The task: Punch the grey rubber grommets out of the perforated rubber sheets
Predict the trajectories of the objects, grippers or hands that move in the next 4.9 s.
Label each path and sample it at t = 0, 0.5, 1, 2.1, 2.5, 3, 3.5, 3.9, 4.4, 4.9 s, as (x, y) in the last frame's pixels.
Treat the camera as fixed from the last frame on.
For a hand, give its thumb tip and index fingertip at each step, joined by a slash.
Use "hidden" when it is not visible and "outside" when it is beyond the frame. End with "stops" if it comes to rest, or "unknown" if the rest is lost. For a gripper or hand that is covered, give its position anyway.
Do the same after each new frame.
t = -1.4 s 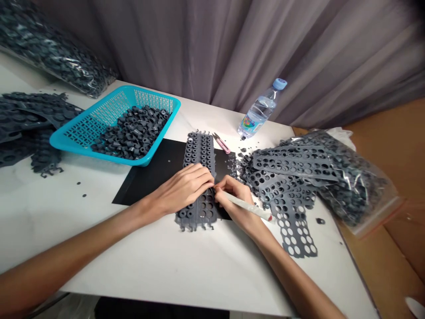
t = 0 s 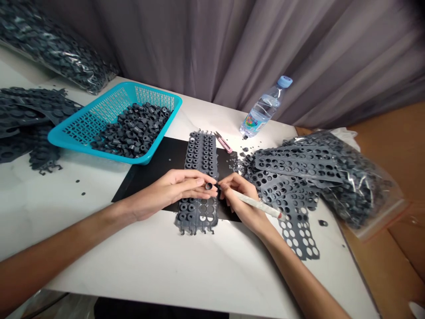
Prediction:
white craft knife: (252, 202) (250, 202) (247, 202) (244, 201) (242, 202) (243, 208) (247, 202) (247, 204) (246, 204) (235, 217)
grey rubber grommet: hidden hidden hidden (205, 185) (205, 186) (199, 166) (202, 184) (204, 185) stops
left hand: (208, 179)/(217, 183) (204, 177)/(215, 180) (113, 114)/(123, 112) (204, 190)/(207, 184) (203, 188)/(208, 184) (202, 162)/(202, 164) (205, 174)/(215, 181) (205, 172)/(218, 181) (207, 174)/(221, 182) (206, 173)/(221, 182)
right hand: (223, 186)/(223, 190) (222, 186)/(222, 191) (220, 185)/(221, 191) (215, 192)/(213, 193) (215, 192)/(213, 193) (215, 194)/(215, 197) (219, 181)/(219, 188) (218, 183)/(218, 190) (218, 184)/(219, 190) (218, 191)/(214, 187)

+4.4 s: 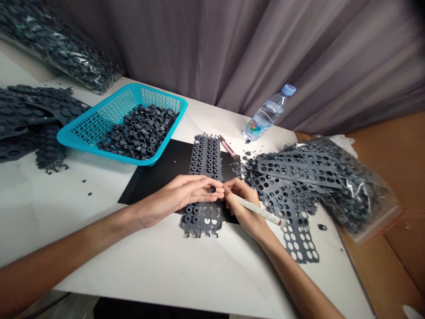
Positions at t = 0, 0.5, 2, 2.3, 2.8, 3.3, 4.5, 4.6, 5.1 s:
white craft knife: (253, 208) (242, 220) (213, 220) stops
pink thread snips: (226, 145) (226, 145) (249, 160) (223, 186) (226, 189) (223, 189) (223, 188) (228, 188) (226, 188)
grey rubber grommet: (212, 189) (212, 189) (208, 185) (206, 179) (207, 179) (208, 180) stops
left hand: (215, 177)/(227, 186) (214, 177)/(228, 185) (211, 187)/(216, 182) (207, 181)/(215, 175) (208, 183)/(220, 173) (208, 184)/(221, 173) stops
right hand: (223, 187)/(223, 193) (222, 194)/(219, 190) (254, 168)/(244, 169) (232, 199)/(228, 178) (232, 199)/(227, 177) (230, 199)/(228, 173) (232, 196)/(229, 174) stops

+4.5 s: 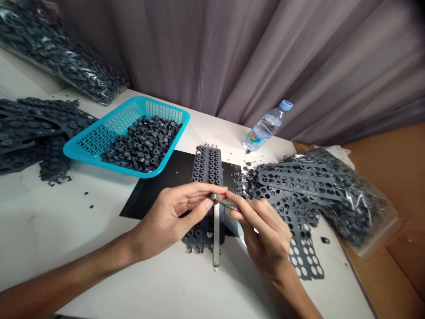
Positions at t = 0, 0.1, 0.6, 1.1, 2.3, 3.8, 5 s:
white craft knife: (216, 234) (216, 234) (216, 234) (216, 234) (216, 234) (217, 226) (261, 204)
pink thread snips: (227, 203) (232, 203) (231, 203) (226, 204) (229, 156) (232, 162) (232, 162)
left hand: (214, 202)/(226, 191) (215, 202)/(226, 190) (214, 201)/(227, 191) (213, 201)/(226, 190) (211, 188)/(207, 187) (214, 223)/(219, 225) (212, 200)/(215, 187)
right hand: (236, 211)/(233, 190) (239, 211)/(236, 190) (238, 212)/(235, 190) (235, 212)/(232, 190) (230, 160)/(230, 161) (229, 213)/(218, 211) (238, 191)/(232, 191)

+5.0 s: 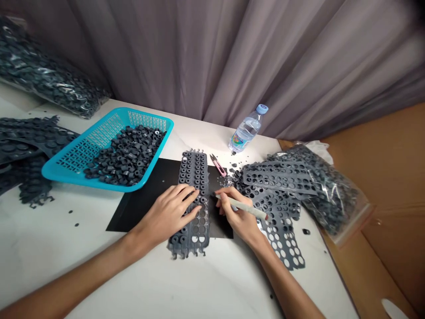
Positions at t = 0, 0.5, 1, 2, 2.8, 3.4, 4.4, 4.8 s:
white craft knife: (242, 206) (235, 211) (233, 217) (231, 218) (233, 219) (231, 218) (224, 221) (223, 224)
grey rubber grommet: hidden hidden hidden (192, 202) (190, 191) (195, 209) hidden hidden
left hand: (198, 205)/(201, 193) (192, 201)/(195, 190) (191, 205)/(202, 198) (195, 207)/(200, 202) (188, 187)/(190, 187) (191, 196)/(205, 205) (189, 209)/(195, 204) (188, 209)/(191, 207)
right hand: (222, 195)/(217, 196) (210, 203)/(210, 207) (209, 206)/(209, 207) (207, 208)/(206, 209) (209, 206)/(208, 205) (209, 198)/(209, 200) (202, 210)/(201, 209) (201, 211)/(200, 209)

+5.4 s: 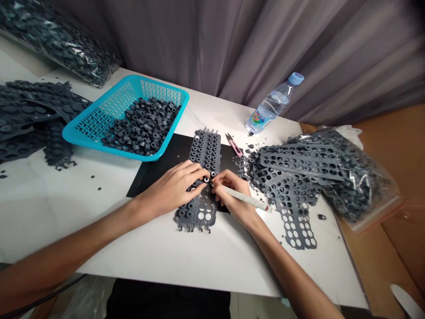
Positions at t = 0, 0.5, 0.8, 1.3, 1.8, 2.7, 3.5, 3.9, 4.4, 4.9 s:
white craft knife: (242, 197) (242, 199) (255, 196) (241, 199) (224, 189) (216, 182) (216, 182) (216, 182) (221, 184) (224, 185)
pink thread snips: (233, 145) (233, 145) (233, 145) (233, 145) (233, 145) (231, 141) (226, 169) (237, 179) (225, 180) (269, 159)
grey rubber grommet: (206, 179) (206, 171) (203, 165) (204, 173) (206, 174) (202, 166) (201, 164) (206, 170) hidden hidden
left hand: (205, 183)/(210, 179) (206, 168)/(208, 172) (202, 162)/(205, 160) (205, 162)/(217, 171) (209, 163)/(221, 171) (196, 149)/(216, 157) (203, 165)/(209, 163) (205, 168)/(209, 162) (213, 181)/(216, 165) (209, 184)/(210, 188)
right hand: (215, 184)/(215, 185) (214, 186)/(215, 187) (224, 177)/(223, 180) (239, 170)/(230, 171) (227, 176)/(225, 179) (234, 141)/(235, 142) (228, 175)/(224, 174) (225, 180)/(223, 176) (221, 176)/(218, 178) (262, 160)/(267, 157)

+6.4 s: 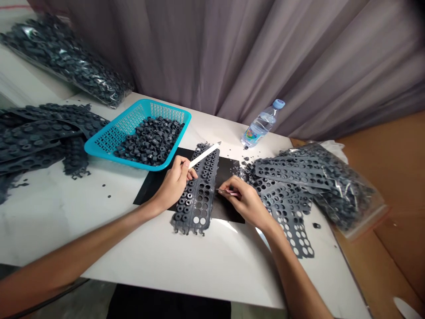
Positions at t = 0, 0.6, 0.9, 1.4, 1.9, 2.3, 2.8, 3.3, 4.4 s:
white craft knife: (203, 155) (205, 156) (205, 155) (204, 156) (206, 158) (207, 162) (210, 166) (206, 159) (250, 188)
pink thread snips: (228, 191) (236, 184) (230, 185) (229, 206) (246, 199) (247, 190) (242, 184) (230, 161) (232, 163)
left hand: (190, 161)/(190, 168) (192, 162)/(191, 168) (192, 162)/(191, 168) (192, 162)/(191, 169) (194, 163)/(193, 169) (196, 166)/(194, 171) (198, 169)/(196, 173) (197, 168)/(196, 172) (210, 198)/(210, 186)
right hand: (225, 191)/(223, 192) (240, 185)/(236, 186) (226, 188)/(232, 186) (220, 212)/(224, 212) (244, 198)/(241, 203) (245, 193)/(245, 190) (244, 189)/(243, 186) (235, 167)/(231, 165) (235, 180)/(232, 187)

